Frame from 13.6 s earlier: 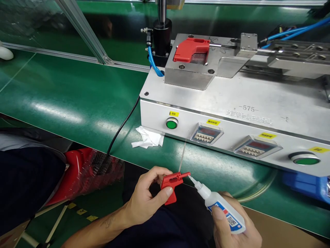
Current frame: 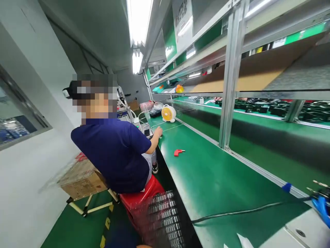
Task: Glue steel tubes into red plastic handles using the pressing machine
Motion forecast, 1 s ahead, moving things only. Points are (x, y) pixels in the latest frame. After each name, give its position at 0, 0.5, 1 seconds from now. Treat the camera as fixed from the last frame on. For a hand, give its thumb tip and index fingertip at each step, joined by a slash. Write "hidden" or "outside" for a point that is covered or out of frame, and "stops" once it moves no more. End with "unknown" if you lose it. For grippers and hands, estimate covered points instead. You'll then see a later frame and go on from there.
left hand: (213, 223)/(215, 226) outside outside

